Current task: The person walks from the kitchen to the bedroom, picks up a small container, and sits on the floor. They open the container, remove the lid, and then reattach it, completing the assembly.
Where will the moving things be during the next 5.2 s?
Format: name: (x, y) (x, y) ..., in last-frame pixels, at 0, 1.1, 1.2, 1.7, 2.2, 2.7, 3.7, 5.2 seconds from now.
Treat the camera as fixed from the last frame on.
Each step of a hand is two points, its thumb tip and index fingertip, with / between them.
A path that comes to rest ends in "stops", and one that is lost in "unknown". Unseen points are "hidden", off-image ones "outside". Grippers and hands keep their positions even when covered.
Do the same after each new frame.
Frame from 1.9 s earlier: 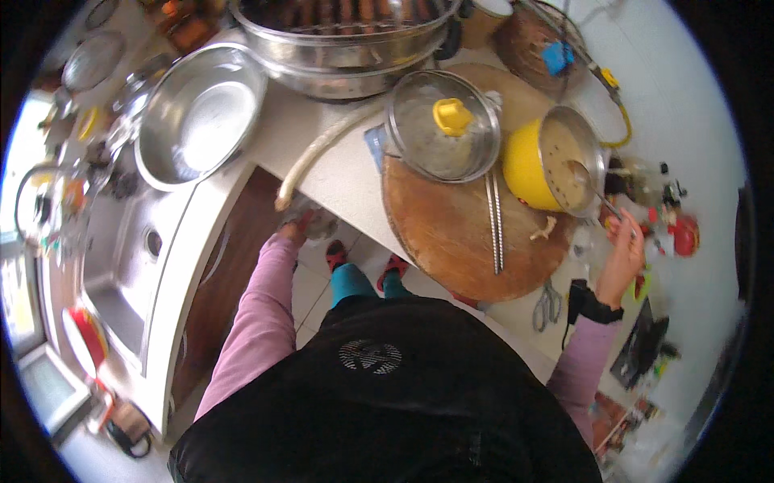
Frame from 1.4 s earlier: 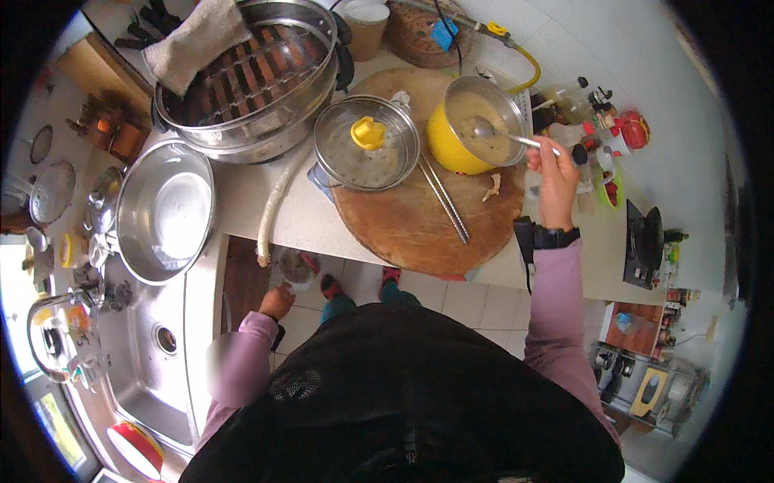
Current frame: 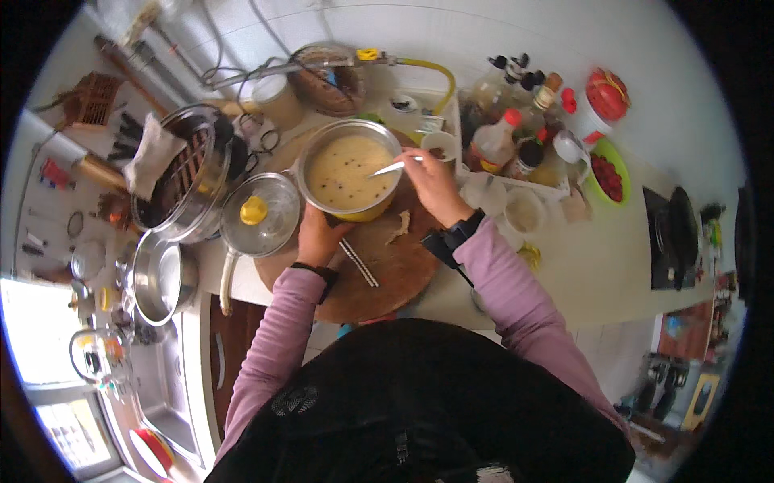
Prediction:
yellow pot with steel rim: (350, 171) (400, 200) (400, 200) hidden hidden hidden hidden hidden
left hand: (351, 223)/(328, 189) (499, 370)/(506, 365) (522, 383)/(528, 379) (553, 336)/(550, 333) (629, 422)/(628, 418) (594, 482)/(592, 480) outside outside
right hand: (405, 159)/(400, 162) (535, 409)/(537, 405) (544, 429)/(545, 425) (558, 467)/(556, 467) (483, 480)/(475, 482) outside outside outside

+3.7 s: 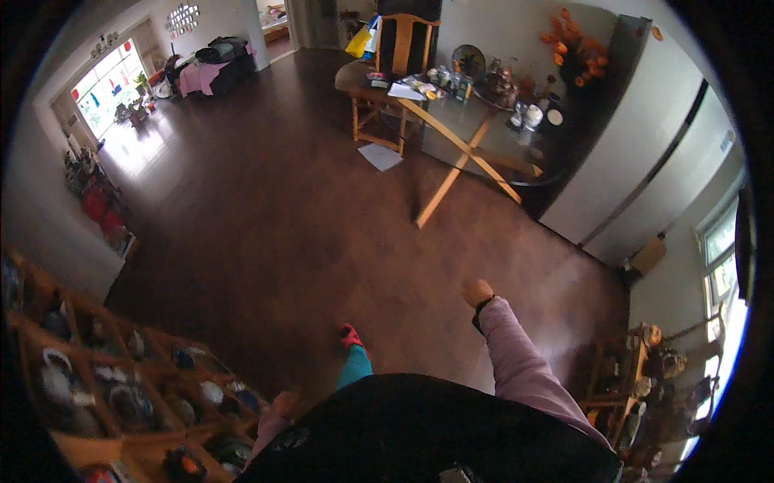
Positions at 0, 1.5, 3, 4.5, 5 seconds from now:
left hand: (297, 401)/(294, 403) (219, 144)/(217, 148) (199, 114)/(198, 117) (162, 103)/(161, 105) (188, 87)/(188, 88)
right hand: (464, 296)/(465, 293) (313, 130)/(316, 130) (251, 75)/(252, 76) (198, 77)/(201, 77) (213, 83)/(215, 84)

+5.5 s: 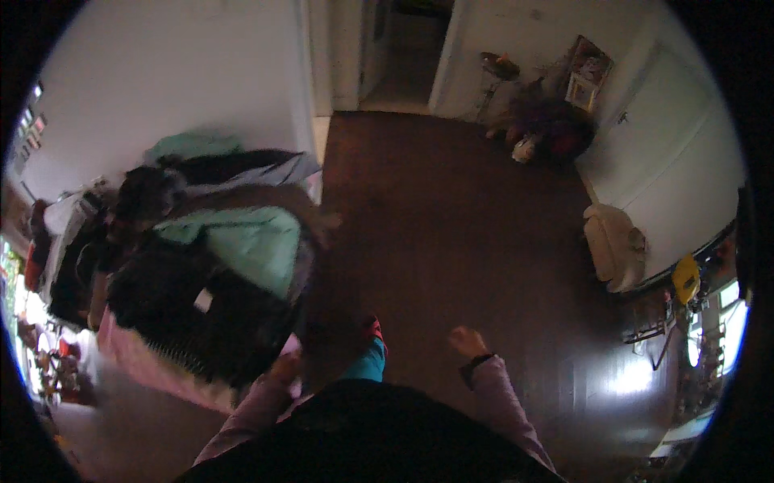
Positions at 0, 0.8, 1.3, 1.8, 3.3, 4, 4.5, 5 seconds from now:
left hand: (298, 367)/(296, 364) (331, 189)/(328, 194) (322, 136)/(320, 141) (284, 118)/(281, 123) (190, 100)/(190, 103) (192, 72)/(191, 74) (199, 65)/(199, 68) (208, 50)/(208, 52)
right hand: (450, 340)/(452, 338) (493, 240)/(495, 241) (412, 107)/(413, 108) (384, 98)/(389, 99) (242, 58)/(244, 59) (252, 57)/(256, 58) (245, 39)/(247, 40) (249, 39)/(251, 39)

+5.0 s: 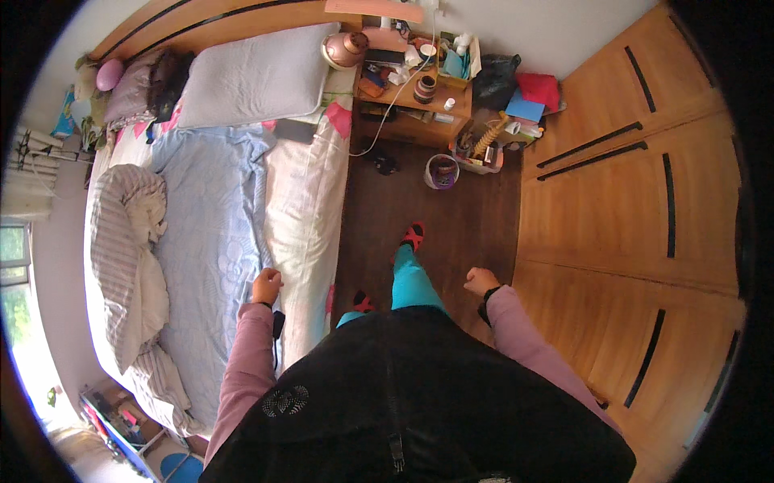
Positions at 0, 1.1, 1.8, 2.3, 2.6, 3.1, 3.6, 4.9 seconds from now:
round rose-gold container with perforated lid: (345, 50) (345, 50) (345, 50) (346, 48) (353, 52) (407, 65) (403, 67) (423, 137)
light grey quilted pillow: (256, 78) (256, 78) (256, 78) (270, 85) (270, 92) (267, 76) stops
left hand: (277, 275)/(276, 276) (310, 188)/(309, 187) (319, 179)/(317, 176) (320, 176)/(318, 168) (319, 178)/(318, 169) (311, 168)/(313, 169) (307, 167)/(311, 171) (381, 150)/(385, 135)
right hand: (465, 285)/(468, 279) (400, 169)/(400, 166) (363, 112)/(365, 109) (311, 86)/(314, 79) (309, 94)/(306, 86) (374, 83)/(370, 72) (413, 78)/(410, 62) (445, 142)/(440, 132)

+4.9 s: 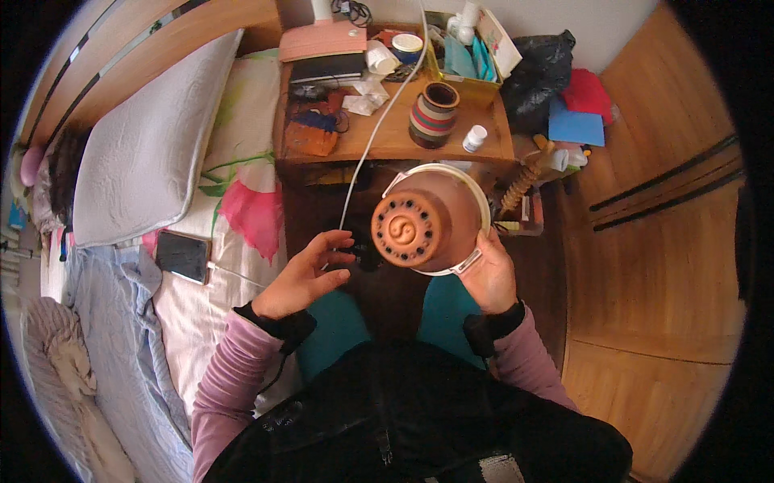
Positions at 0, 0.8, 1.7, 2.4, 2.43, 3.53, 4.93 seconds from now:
round rose-gold container with perforated lid: (432, 221) (494, 254) (484, 235) (484, 235) (484, 235) (484, 235) hidden
left hand: (346, 275)/(350, 235) (311, 282)/(315, 265) (249, 327)/(249, 332) (351, 371)/(353, 364) (370, 388)/(372, 382) outside unknown
right hand: (483, 229)/(468, 207) (526, 258)/(516, 251) (511, 257)/(511, 250) (448, 448)/(445, 433) (446, 465)/(443, 446) outside outside

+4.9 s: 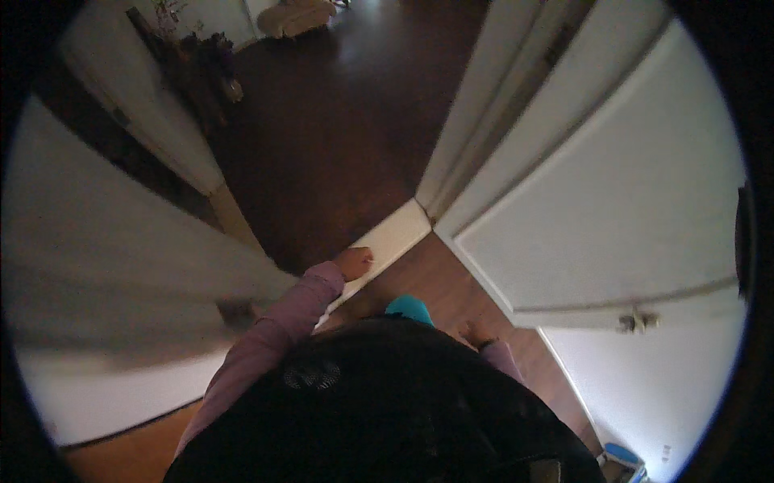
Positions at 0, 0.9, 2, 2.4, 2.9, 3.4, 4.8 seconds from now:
left hand: (367, 264)/(366, 261) (293, 141)/(292, 144) (449, 32)/(448, 33) (536, 51)/(536, 52) (556, 68)/(554, 67) (628, 125)/(628, 126) (675, 249)/(674, 249)
right hand: (463, 327)/(466, 324) (413, 98)/(416, 99) (529, 101)/(530, 106) (560, 86)/(559, 89) (590, 137)/(589, 141) (599, 155)/(596, 158) (677, 289)/(674, 291)

